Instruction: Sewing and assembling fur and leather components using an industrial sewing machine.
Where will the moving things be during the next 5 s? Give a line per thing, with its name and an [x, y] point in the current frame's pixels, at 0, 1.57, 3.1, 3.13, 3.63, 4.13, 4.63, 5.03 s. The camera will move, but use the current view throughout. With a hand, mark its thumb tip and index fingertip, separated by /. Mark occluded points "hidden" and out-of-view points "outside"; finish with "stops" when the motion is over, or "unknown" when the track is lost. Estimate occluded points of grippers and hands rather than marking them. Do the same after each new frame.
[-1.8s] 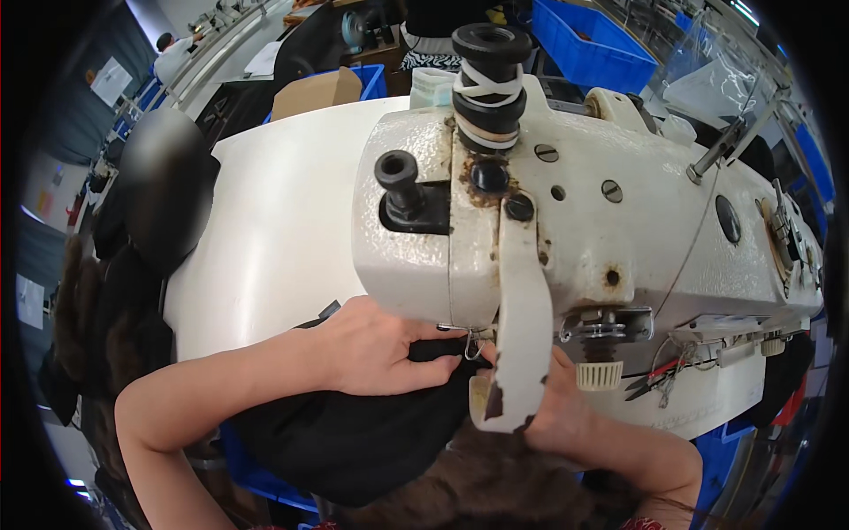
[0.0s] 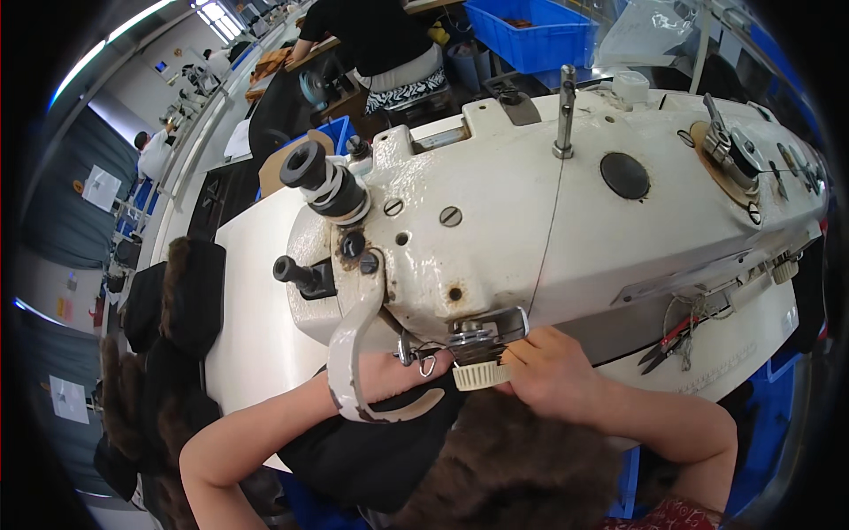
black bag with brown fur handles: [411, 457] [472, 502] hidden hidden hidden hidden hidden hidden
black bag with brown fur handles: [118, 427] [118, 427] [118, 427] [118, 427] [135, 410] [140, 455] [330, 449] [318, 471]
left hand: [449, 358]/[453, 329] outside [345, 483]/[315, 475] [314, 478]/[275, 469] [113, 442]/[132, 466] [165, 483]/[166, 500] [433, 500]/[407, 504] [347, 503]/[350, 511]
right hand: [493, 378]/[504, 363] [538, 526]/[525, 490] [589, 447]/[582, 432] [571, 447]/[562, 431] [539, 406]/[532, 392] [531, 411]/[523, 401] [438, 472]/[421, 425] [425, 467]/[420, 408]

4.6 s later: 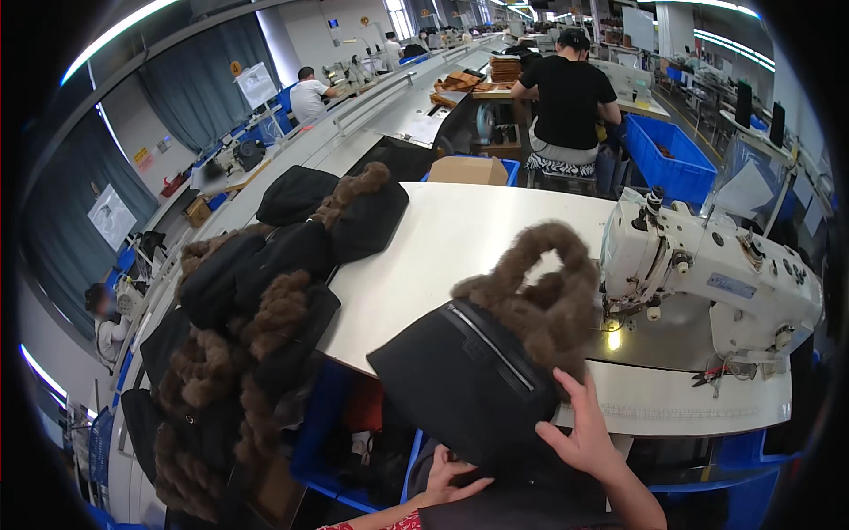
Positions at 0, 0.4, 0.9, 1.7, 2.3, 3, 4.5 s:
black bag with brown fur handles: [484, 371] [462, 388] [466, 381] [522, 407] [518, 417] [512, 422] [518, 404]
left hand: [489, 476]/[474, 467] [404, 454]/[397, 465] [420, 394]/[418, 388] [489, 441]/[467, 435] [483, 445]/[459, 443] [479, 448]/[451, 445] [476, 445]/[464, 436]
right hand: [542, 428]/[559, 377] [547, 411]/[565, 362] [540, 401]/[534, 366] [471, 428]/[481, 424] [526, 407]/[535, 403] [535, 390]/[543, 383] [562, 374]/[569, 367]

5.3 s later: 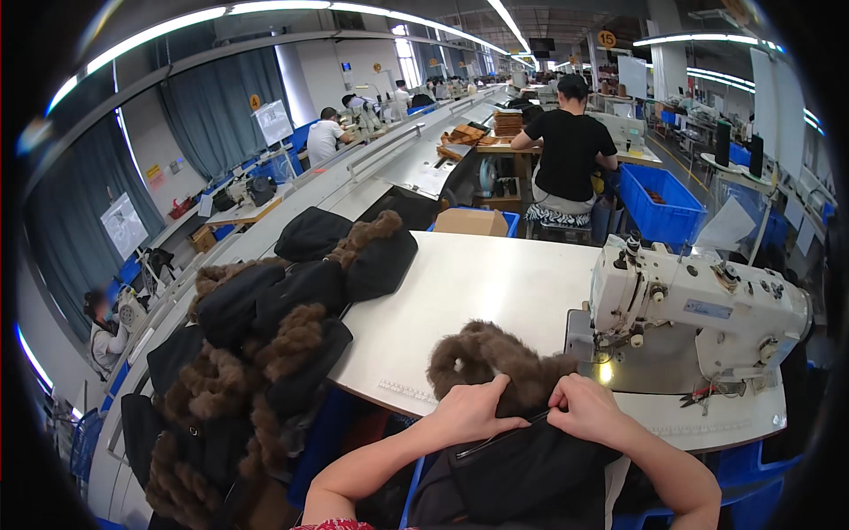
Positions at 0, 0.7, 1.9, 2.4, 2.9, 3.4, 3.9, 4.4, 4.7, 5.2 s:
black bag with brown fur handles: [515, 440] [518, 439] [515, 458] [520, 462] [511, 462] [493, 446] [504, 450] [501, 450] [509, 446] [505, 451]
left hand: [528, 424]/[501, 389] [521, 390]/[489, 384] [524, 479]/[548, 459] [492, 454]/[503, 443] [478, 433]/[487, 422] [479, 457]/[487, 447] [451, 460]/[467, 453] [471, 442]/[470, 438] [468, 464]/[475, 455] [506, 474]/[518, 469]
right hand: [555, 412]/[561, 405] [492, 454]/[522, 428] [504, 431]/[515, 436] [490, 433]/[517, 435] [495, 429]/[511, 428] [559, 403]/[563, 382] [573, 458]/[572, 449] [570, 431]/[577, 411] [560, 440]/[576, 413] [545, 448]/[554, 453]

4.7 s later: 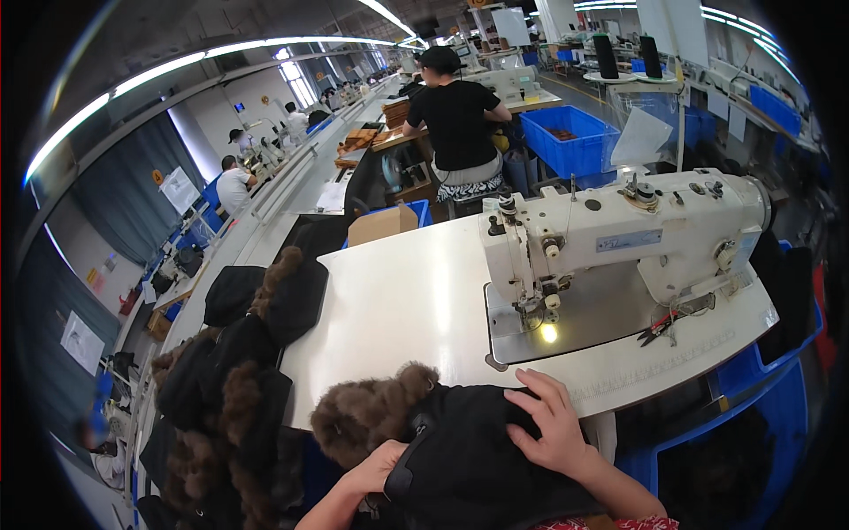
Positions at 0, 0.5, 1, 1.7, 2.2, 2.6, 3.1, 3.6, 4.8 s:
black bag with brown fur handles: [458, 444] [455, 451] [464, 444] [465, 429] [453, 426] [448, 440] [435, 433] [431, 431] [451, 439]
left hand: [425, 471]/[432, 460] [462, 473]/[475, 465] [488, 478]/[478, 480] [460, 456]/[467, 447] [433, 444]/[443, 424] [432, 439]/[442, 431] [431, 437]/[438, 427] [401, 461]/[414, 454] [476, 436]/[479, 438]
right hand: [510, 424]/[513, 394] [497, 437]/[511, 437] [519, 467]/[525, 488] [438, 488]/[452, 482] [450, 512]/[445, 504] [525, 408]/[534, 383] [494, 409]/[499, 383] [507, 418]/[497, 411] [510, 433]/[506, 405]

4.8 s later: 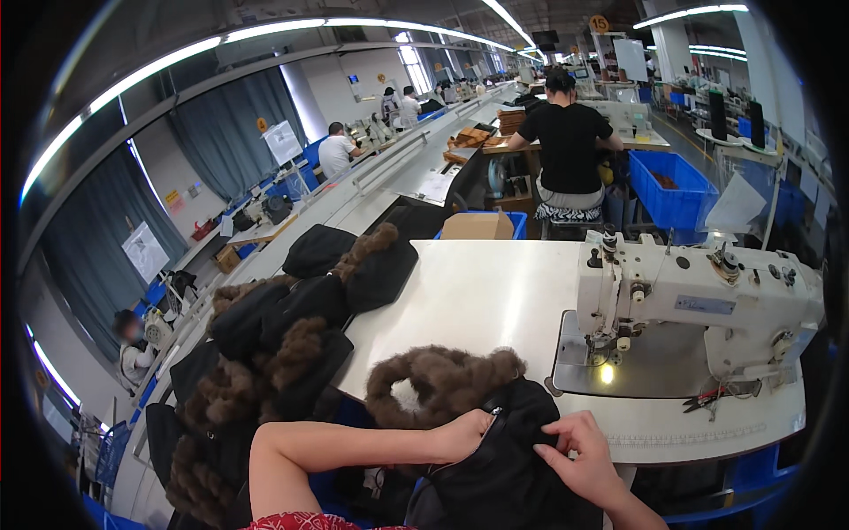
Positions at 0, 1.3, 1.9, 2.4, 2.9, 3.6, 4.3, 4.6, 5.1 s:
black bag with brown fur handles: [488, 444] [492, 462] [498, 475] [499, 481] [494, 491] [500, 510] [514, 498] [509, 506] [482, 501]
left hand: [512, 449]/[513, 452] [489, 512]/[492, 507] [478, 509]/[494, 497] [481, 524]/[491, 512] outside/[497, 518] outside outside outside outside/[461, 529]
right hand: [543, 456]/[549, 428] [502, 526]/[506, 502] outside outside/[507, 513] outside/[526, 526] outside outside outside [507, 525]/outside

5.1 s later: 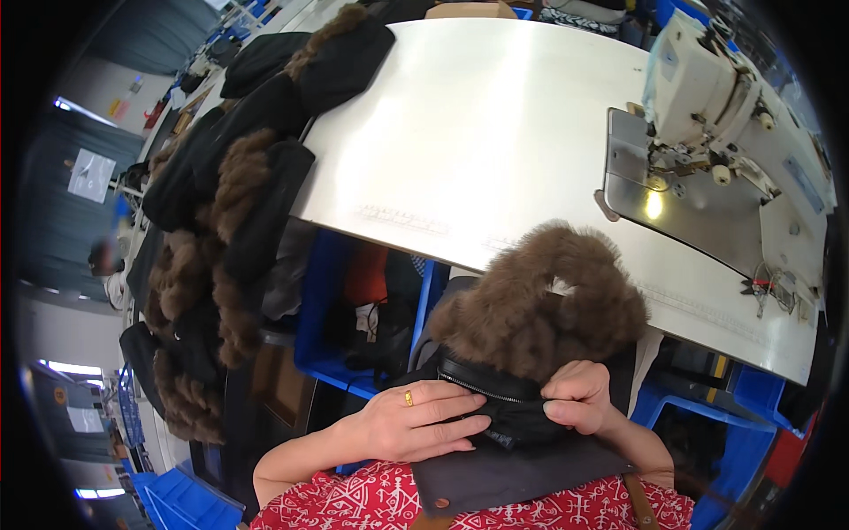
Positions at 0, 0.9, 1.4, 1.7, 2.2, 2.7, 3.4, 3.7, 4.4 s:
black bag with brown fur handles: [511, 371] [478, 374] [490, 366] [494, 364] [484, 367] [485, 363] [488, 356] [478, 362] [460, 357]
left hand: [471, 441]/[489, 419] [351, 280]/[337, 259] [471, 432]/[477, 414] [475, 427]/[474, 413] [447, 431]/[464, 427] [471, 420]/[481, 386] [478, 432]/[459, 416] [472, 445]/[449, 437] [470, 422]/[450, 408]
right hand: [544, 409]/[569, 416] [499, 427]/[537, 423] [513, 439]/[513, 415] [514, 433]/[505, 406] [512, 420]/[499, 405] [502, 425]/[497, 405] [496, 410]/[494, 397] [508, 398]/[506, 387] [489, 401]/[484, 382]

